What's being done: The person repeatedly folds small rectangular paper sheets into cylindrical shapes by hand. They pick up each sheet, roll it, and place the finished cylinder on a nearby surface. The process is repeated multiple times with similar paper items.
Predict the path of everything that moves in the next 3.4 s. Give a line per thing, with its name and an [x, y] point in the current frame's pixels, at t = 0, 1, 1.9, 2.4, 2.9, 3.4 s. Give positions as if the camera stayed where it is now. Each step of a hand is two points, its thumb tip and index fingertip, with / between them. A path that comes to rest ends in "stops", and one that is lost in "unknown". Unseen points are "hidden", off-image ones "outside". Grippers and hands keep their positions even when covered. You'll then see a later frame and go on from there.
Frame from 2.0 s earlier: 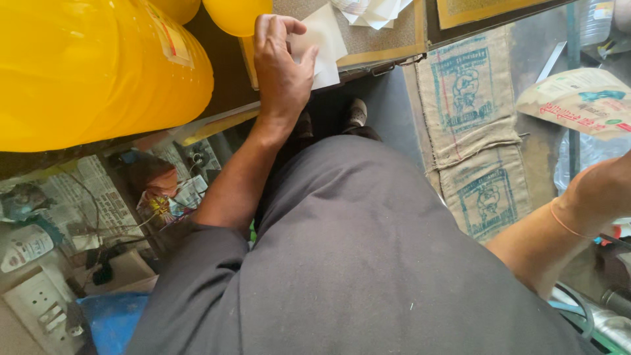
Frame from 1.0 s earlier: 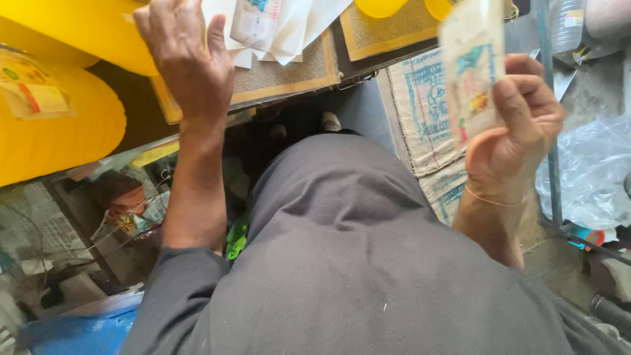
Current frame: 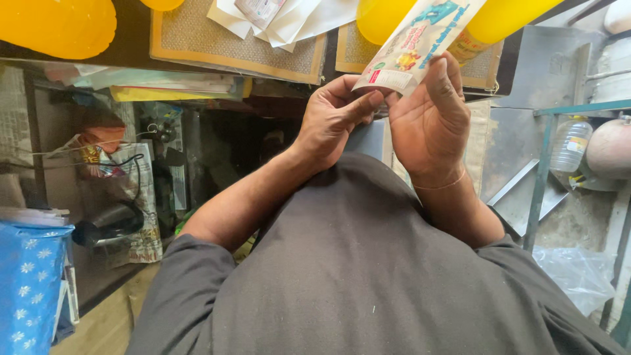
printed bottle label: [414, 41] [324, 72] hidden hidden hidden hidden
left hand: [372, 97]/[375, 88] [262, 50]/[257, 49] unknown
right hand: [445, 68]/[438, 44] [439, 78]/[446, 80] unknown

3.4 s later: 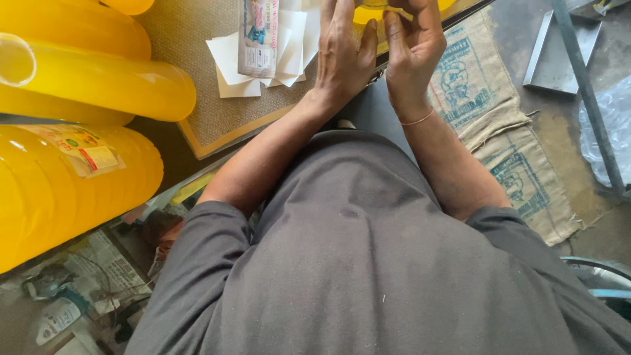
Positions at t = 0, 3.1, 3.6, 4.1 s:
printed bottle label: hidden hidden [346, 47] [341, 99]
slim bottle of yellow liquid: [380, 10] outside stops

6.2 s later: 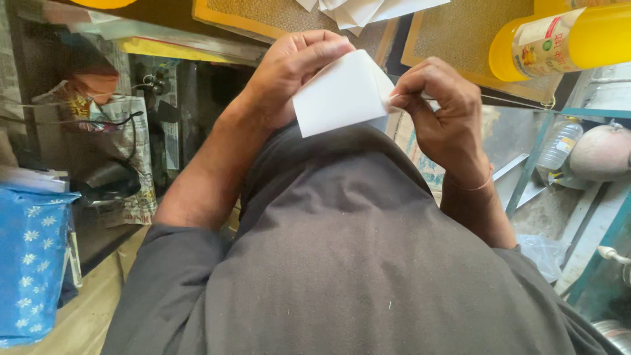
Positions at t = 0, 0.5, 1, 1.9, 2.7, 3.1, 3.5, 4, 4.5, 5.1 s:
printed bottle label: [345, 91] [414, 38] [390, 27] [395, 56] [377, 77] [378, 70] [373, 80] [323, 96] [328, 95] [285, 72]
white backing paper piece: hidden [405, 67] [408, 72] [472, 46] [453, 22] [415, 54] [407, 44] outside outside outside
left hand: [337, 35]/[355, 54] [354, 102]/[369, 74] [341, 61]/[345, 68] [358, 70]/[363, 74] [328, 73]/[363, 63] [328, 72]/[361, 57] [324, 85]/[342, 79] [247, 113]/[267, 99] [243, 108]/[271, 85] [292, 98]/[280, 113]
right hand: [396, 91]/[403, 95] [426, 54]/[416, 59] [459, 41]/[441, 54] [456, 61]/[435, 47] [487, 23]/[486, 4] [461, 54]/[407, 59] [437, 52]/[416, 57] outside [445, 2]/[466, 1] [333, 132]/[351, 119]

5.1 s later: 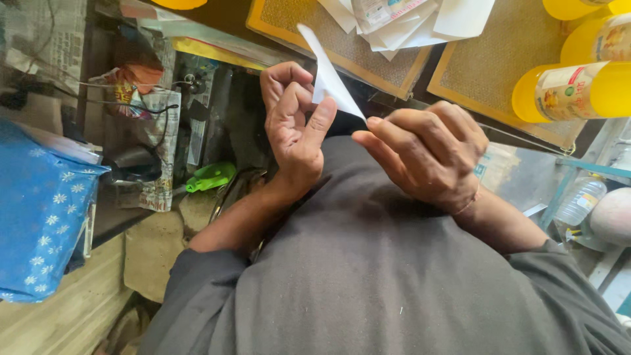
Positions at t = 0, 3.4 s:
printed bottle label: [330, 79] [426, 53]
left hand: [331, 103]/[318, 115] [312, 24]/[309, 25]
right hand: [364, 138]/[382, 128] [495, 53]/[496, 59]

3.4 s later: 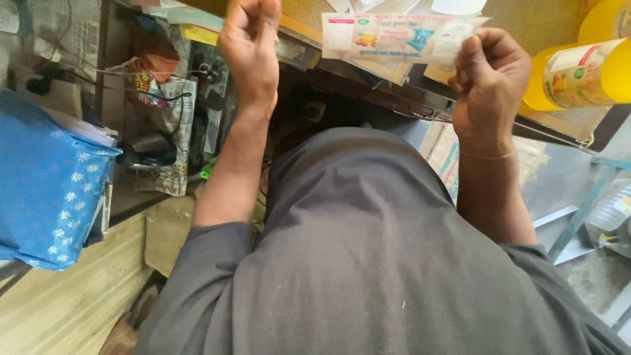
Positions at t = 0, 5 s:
left hand: [279, 6]/[279, 7] [432, 10]/outside
right hand: [474, 37]/[475, 43] [554, 11]/[565, 11]

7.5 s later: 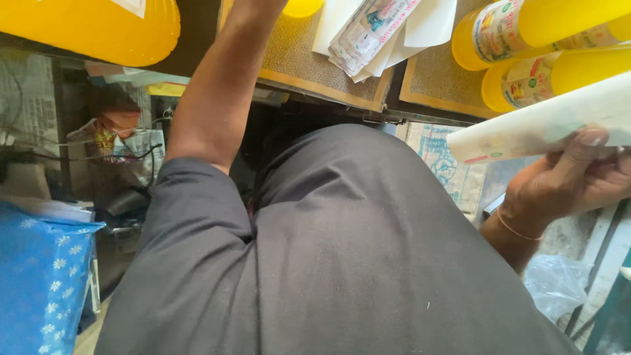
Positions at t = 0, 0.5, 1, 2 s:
printed bottle label: [547, 123] [463, 111] [423, 138] [406, 132]
right hand: [605, 125]/[626, 110] [512, 93]/[538, 51] [502, 116]/[450, 95] [411, 168]/[432, 127]

